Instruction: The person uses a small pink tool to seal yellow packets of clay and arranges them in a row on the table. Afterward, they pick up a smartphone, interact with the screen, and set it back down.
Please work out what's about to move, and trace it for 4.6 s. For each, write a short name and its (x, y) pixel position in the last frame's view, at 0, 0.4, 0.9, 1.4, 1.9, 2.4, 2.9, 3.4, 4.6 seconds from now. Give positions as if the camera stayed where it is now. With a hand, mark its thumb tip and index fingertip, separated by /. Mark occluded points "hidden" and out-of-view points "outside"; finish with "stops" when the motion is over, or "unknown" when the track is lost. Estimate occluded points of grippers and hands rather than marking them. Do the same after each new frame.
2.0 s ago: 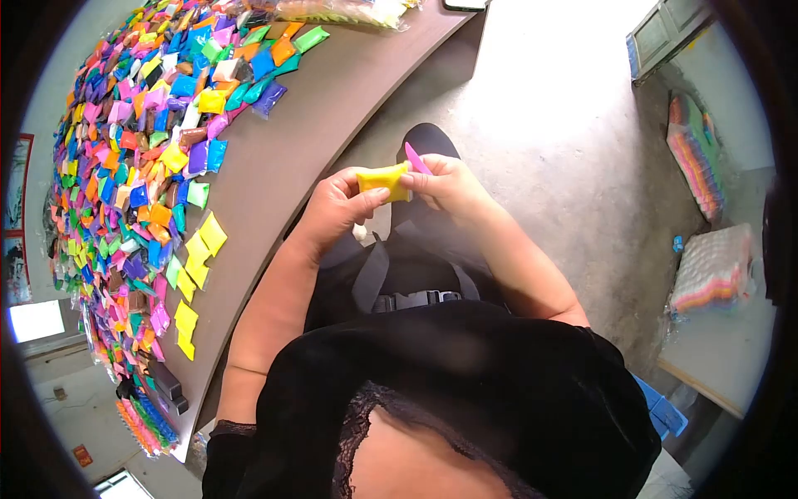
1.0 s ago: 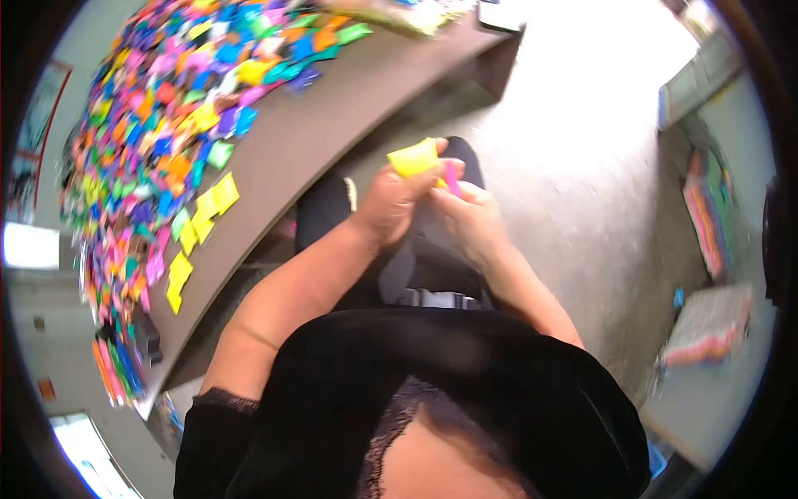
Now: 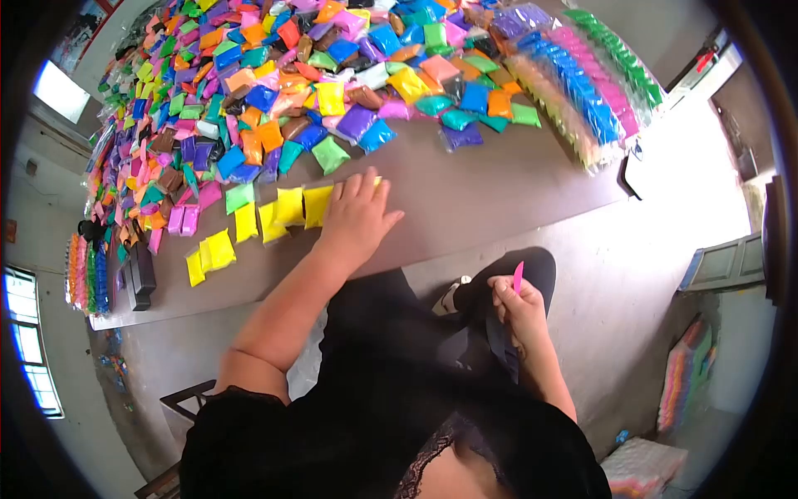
small pink plastic tool: (517, 278) (505, 211) (471, 186) (469, 192) (466, 191) (468, 193) (471, 193) (487, 184) hidden
yellow clay packet: (375, 182) (353, 193) stops
left hand: (400, 218)/(391, 185) (373, 215)/(355, 168) (381, 244)/(362, 192) (339, 229)/(304, 181) (372, 224)/(362, 179) (325, 218)/(291, 182) (325, 218)/(292, 177) (400, 261)/(407, 234) (431, 236)/(453, 218)
right hand: (499, 281)/(491, 284) (483, 212)/(479, 212) (464, 187)/(464, 180) (466, 191)/(465, 183) (464, 193)/(461, 183) (466, 195)/(461, 183) (462, 190)/(462, 183) (470, 187)/(471, 179) (214, 18)/(204, 19)

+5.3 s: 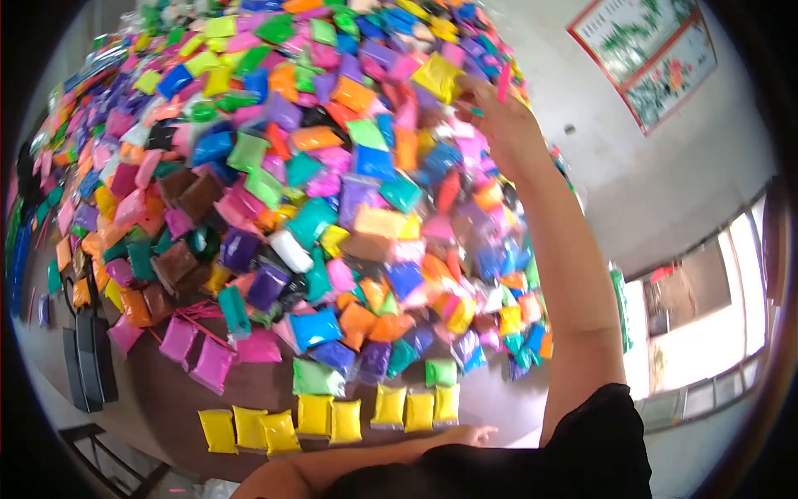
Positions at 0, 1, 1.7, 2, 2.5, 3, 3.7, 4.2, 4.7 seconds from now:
small pink plastic tool: (504, 84) (515, 428) (508, 415) (522, 413) (490, 428) (490, 427) (509, 411) stops
yellow clay packet: (438, 77) (496, 433) (496, 417) (500, 420) (494, 430) (493, 429) (497, 432) (494, 422) (492, 421)
left hand: (489, 450)/(495, 430) (486, 439)/(488, 423) (471, 445)/(491, 435) (472, 444)/(492, 430) (468, 452)/(487, 437) (467, 453)/(484, 438) (475, 443)/(494, 433) (468, 456)/(484, 440) (467, 453)/(482, 437)
right hand: (478, 85)/(460, 80) (501, 434)/(493, 433) (503, 422)/(499, 424) (517, 418)/(512, 416) (496, 437)/(500, 430) (497, 436)/(498, 433) (512, 419)/(514, 417) (512, 419)/(515, 417) (509, 426)/(511, 422)

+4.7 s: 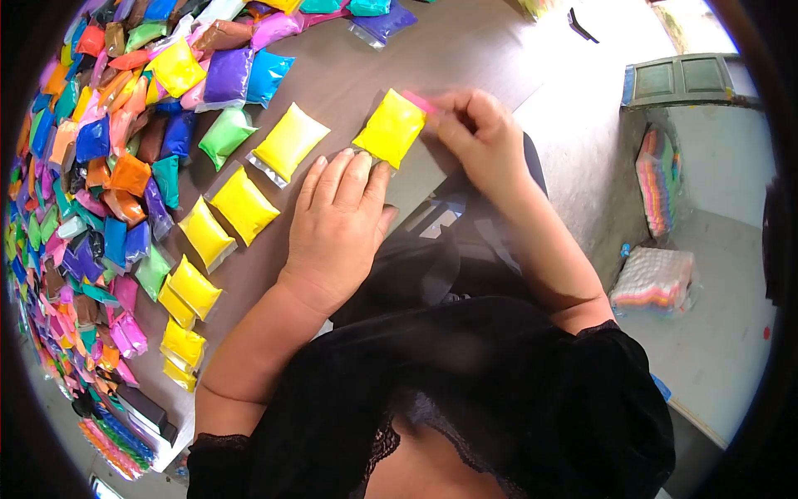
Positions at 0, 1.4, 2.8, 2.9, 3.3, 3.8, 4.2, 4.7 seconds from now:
small pink plastic tool: (421, 104) (430, 60) stops
yellow clay packet: (390, 128) (385, 113) stops
black smartphone: (585, 24) (588, 4) (503, 85) (511, 84) (517, 82) (524, 87) (527, 92) (527, 94)
left hand: (383, 210)/(383, 171) (393, 195)/(387, 158) (441, 96)/(486, 89) (444, 93)/(490, 86) (440, 82)/(485, 76) (447, 85)/(491, 79) (450, 86)/(493, 84) (452, 90)/(494, 86)
right hand: (436, 118)/(437, 109) (569, 9)/(586, 10) (524, 104)/(523, 73) (532, 99)/(526, 71) (538, 136)/(536, 100) (559, 107)/(570, 67) (513, 157)/(522, 108) (501, 161)/(511, 119)

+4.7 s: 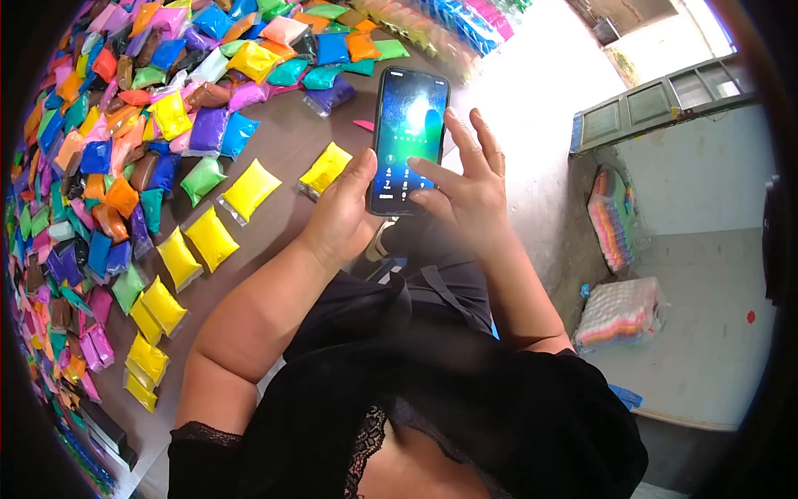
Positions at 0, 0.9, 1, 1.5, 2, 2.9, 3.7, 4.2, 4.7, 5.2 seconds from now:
right hand: (409, 200)/(417, 165) (402, 214)/(406, 178) (408, 212)/(412, 177) (458, 155)/(450, 133) (445, 154)/(432, 143) (430, 209)/(426, 129) (418, 211)/(432, 131) (437, 143)/(440, 109) (436, 126)/(430, 103) (431, 172)/(428, 103)

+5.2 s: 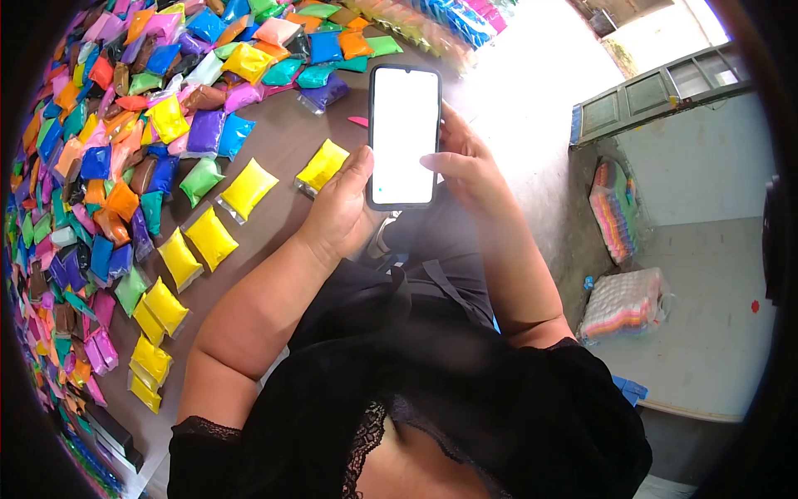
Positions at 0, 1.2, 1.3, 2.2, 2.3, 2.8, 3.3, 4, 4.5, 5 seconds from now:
right hand: (426, 165)/(421, 96) (430, 170)/(425, 94) (434, 175)/(422, 96) (424, 157)/(422, 99) (424, 152)/(422, 100) (429, 130)/(425, 104) (427, 161)/(424, 97) (424, 160)/(422, 102) (417, 153)/(421, 100) (422, 102)/(439, 75)

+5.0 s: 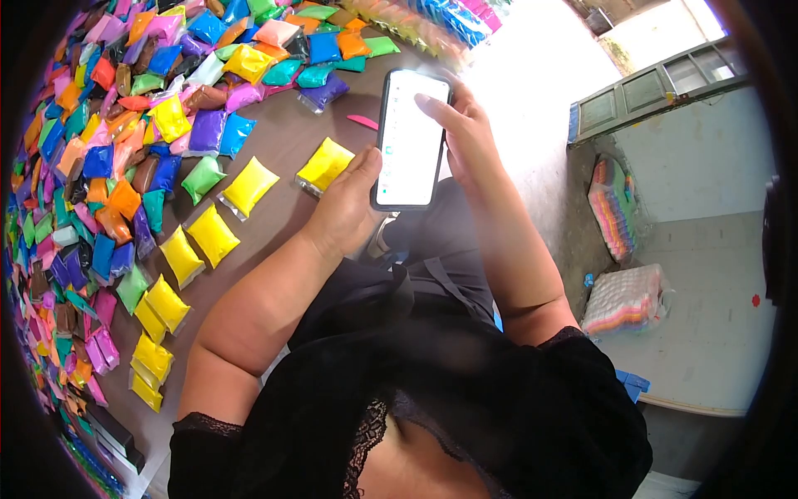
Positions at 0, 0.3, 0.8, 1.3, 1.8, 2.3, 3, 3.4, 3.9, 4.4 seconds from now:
black smartphone: (411, 138) (412, 139) (403, 135) (400, 133) (433, 131) (492, 85) (492, 78) stops
left hand: (375, 145)/(406, 137) (377, 147)/(407, 139) (367, 140)/(402, 134) (364, 139)/(398, 132) (394, 157)/(400, 128) (346, 200)/(346, 161) (336, 204)/(340, 163) (335, 201)/(340, 171) (340, 210)/(349, 184) unknown
right hand: (419, 99)/(435, 73) (420, 97)/(438, 76) (428, 140)/(429, 100) (430, 144)/(429, 116) (456, 177)/(443, 168) (501, 104)/(495, 104) (510, 102)/(499, 103) (514, 100)/(505, 99) stops

